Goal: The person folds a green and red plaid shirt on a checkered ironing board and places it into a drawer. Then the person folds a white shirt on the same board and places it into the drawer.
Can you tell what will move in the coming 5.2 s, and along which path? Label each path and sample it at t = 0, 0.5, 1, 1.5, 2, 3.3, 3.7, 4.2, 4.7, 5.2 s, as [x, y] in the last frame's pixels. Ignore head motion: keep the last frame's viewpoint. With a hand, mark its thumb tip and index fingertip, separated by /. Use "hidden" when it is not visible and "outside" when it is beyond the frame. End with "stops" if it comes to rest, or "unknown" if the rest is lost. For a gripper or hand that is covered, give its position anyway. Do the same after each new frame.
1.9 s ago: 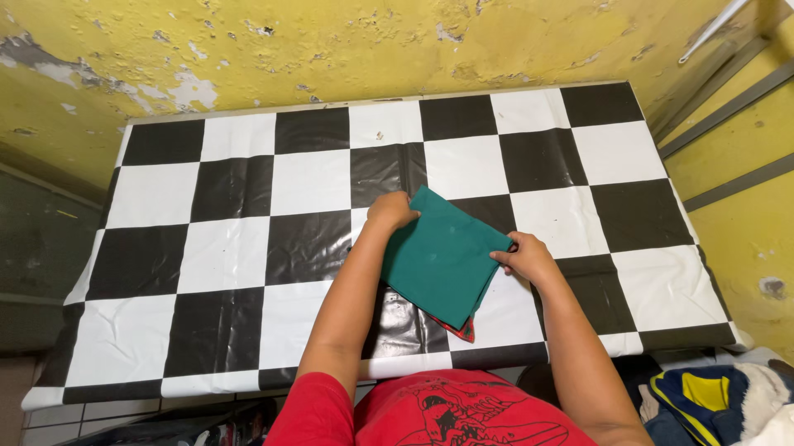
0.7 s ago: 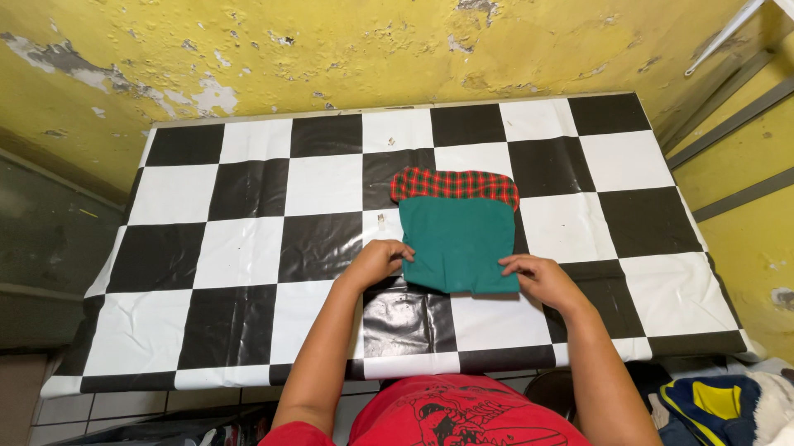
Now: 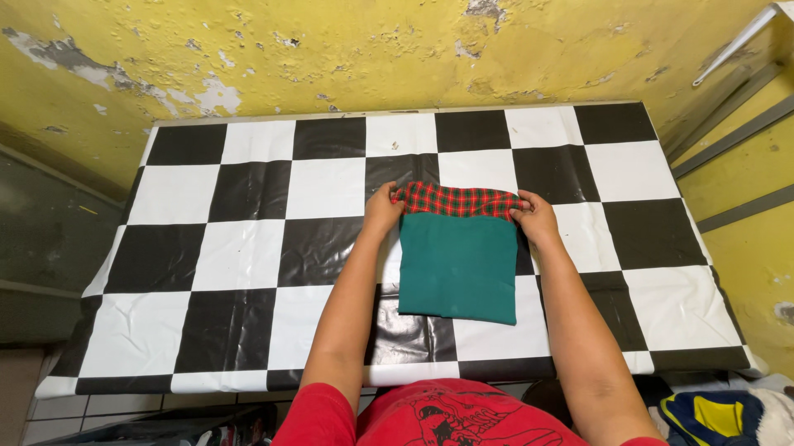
green shirt with red plaid trim: [458, 254] [456, 267] [456, 264] [458, 264] [459, 260] [450, 257] [413, 262] [325, 315] outside outside
left hand: [402, 202]/[395, 183] [384, 210]/[388, 201] [452, 253]/[448, 225] [410, 256]/[399, 238] [411, 234]/[390, 229] [414, 282]/[402, 238] [376, 317]/[348, 276] [271, 444]/[221, 415] outside outside
right hand: [511, 210]/[516, 191] [523, 225]/[517, 218] [458, 259]/[462, 232] [504, 261]/[513, 252] [493, 240]/[511, 238] [492, 271]/[496, 226] [453, 281]/[447, 234] [345, 366]/[320, 318] outside outside

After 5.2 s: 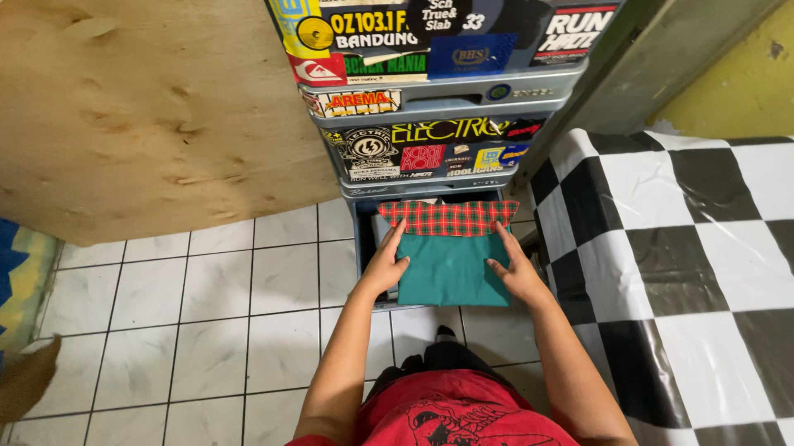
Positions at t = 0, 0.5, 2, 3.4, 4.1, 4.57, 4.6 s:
green shirt with red plaid trim: [450, 253] [414, 267] [450, 238] [450, 238] hidden hidden hidden
left hand: [407, 259]/[403, 218] [378, 260]/[373, 227] [463, 245]/[460, 214] outside outside outside outside
right hand: [487, 263]/[496, 222] [443, 258]/[444, 223] [473, 248]/[474, 219] outside outside outside outside

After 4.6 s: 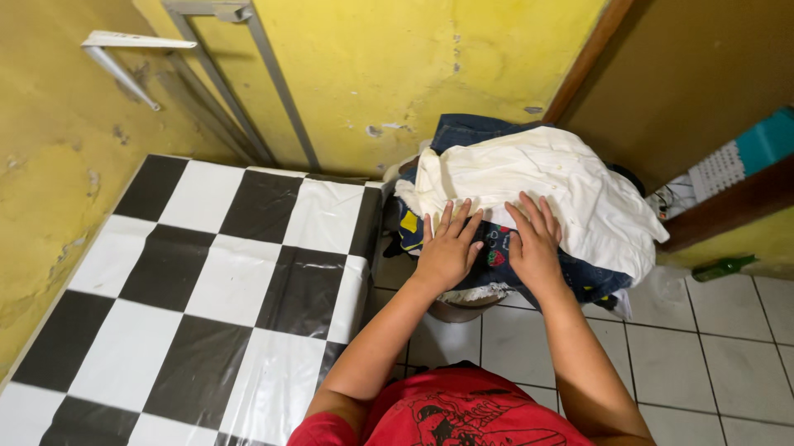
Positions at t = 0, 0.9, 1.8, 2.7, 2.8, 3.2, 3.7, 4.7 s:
white long-sleeved shirt: [543, 198] [575, 200] [522, 215] [118, 320] [59, 344] outside outside outside
left hand: [481, 246]/[481, 210] [517, 212]/[522, 208] [451, 200]/[461, 189] [118, 367]/[64, 338] [65, 399]/[18, 370] outside outside outside
right hand: [514, 236]/[508, 205] [534, 244]/[535, 217] [508, 222]/[526, 194] [226, 248]/[189, 231] [184, 267]/[138, 251] [61, 371]/outside [122, 417]/[106, 422] [160, 410]/[135, 396]

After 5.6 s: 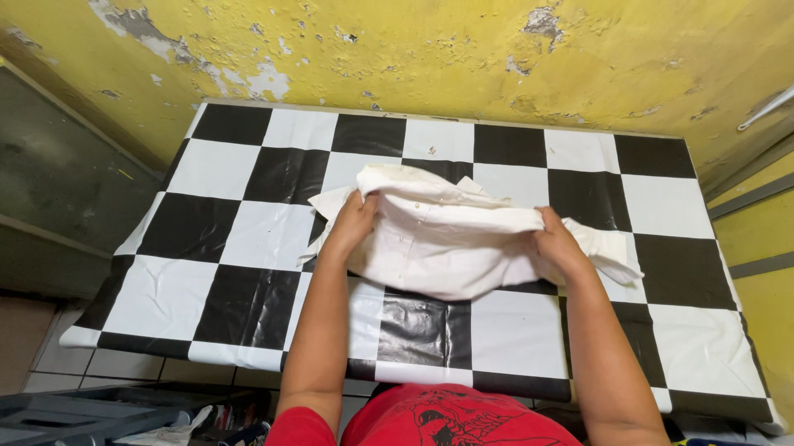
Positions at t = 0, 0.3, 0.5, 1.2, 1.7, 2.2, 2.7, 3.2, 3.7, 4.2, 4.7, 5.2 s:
white long-sleeved shirt: [457, 235] [490, 123] [484, 159] [455, 196] [455, 196] [450, 210] [451, 213] [454, 218] [456, 235] [452, 235] stops
left hand: [374, 190]/[377, 188] [372, 140]/[354, 95] [375, 210]/[381, 178] [446, 281]/[457, 268] [435, 285]/[443, 281] [436, 312]/[435, 303] [517, 273]/[528, 262] [543, 339]/[555, 338] [505, 290]/[508, 255] unknown
right hand: [538, 234]/[529, 211] [588, 157]/[601, 144] [562, 225]/[565, 206] [517, 285]/[510, 269] [542, 293]/[539, 270] [579, 285]/[575, 270] [592, 263]/[593, 252] [576, 243]/[593, 219] [584, 236]/[589, 237] [551, 242]/[547, 236] [584, 246]/[587, 234] [580, 234]/[591, 222]

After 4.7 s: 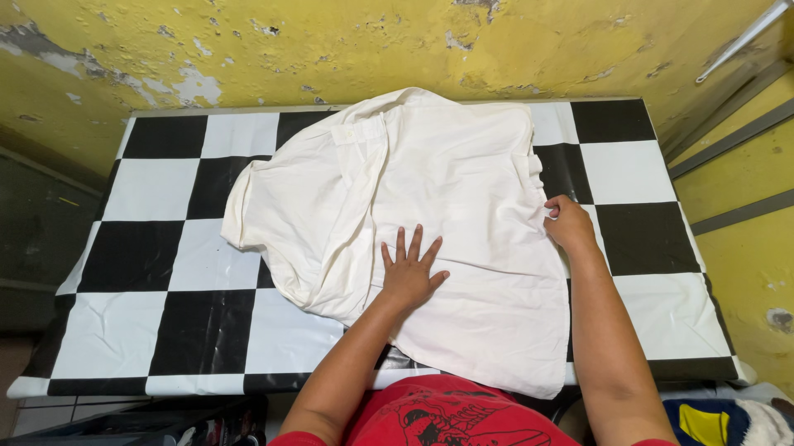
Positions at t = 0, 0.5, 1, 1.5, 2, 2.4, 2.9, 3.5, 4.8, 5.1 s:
white long-sleeved shirt: [409, 233] [404, 234] [406, 234] [406, 235] [406, 236] [405, 237] [409, 231] [409, 231] [331, 233] [326, 238]
right hand: [547, 220]/[548, 207] [542, 209]/[551, 195] [542, 205]/[549, 198] [556, 212]/[562, 198] [551, 204]/[558, 202] [544, 204]/[549, 188] [440, 283]/[441, 253] [442, 277]/[442, 247] [292, 301]/[300, 305] [314, 248]/[314, 257]

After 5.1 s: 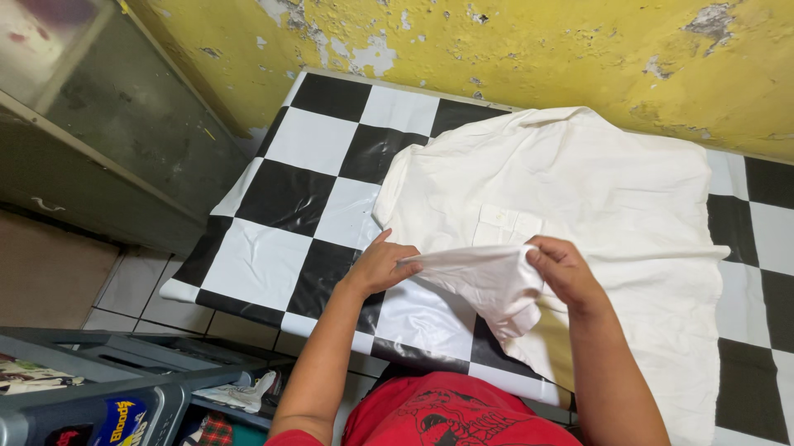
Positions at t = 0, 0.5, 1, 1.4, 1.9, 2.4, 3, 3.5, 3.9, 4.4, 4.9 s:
white long-sleeved shirt: [552, 250] [549, 251] [552, 244] [551, 238] [564, 249] [578, 255] [585, 245] [593, 238] [604, 241] [611, 235] [615, 230]
left hand: [423, 265]/[415, 265] [453, 279]/[452, 258] [448, 242]/[452, 235] [422, 212]/[419, 201] [523, 257]/[522, 211] [507, 211]/[511, 216] [526, 198]/[525, 182] [529, 205]/[538, 173] [625, 311]/[614, 304] [648, 279]/[632, 274] [629, 263]/[616, 259]
right hand: [528, 255]/[521, 263] [524, 254]/[504, 243] [522, 267]/[521, 260] [566, 227]/[579, 196] [560, 273]/[568, 250] [538, 311]/[557, 282] [566, 315]/[575, 300] [632, 323]/[630, 317] [663, 336]/[661, 323] [787, 327]/[776, 316] [752, 345]/[742, 316]

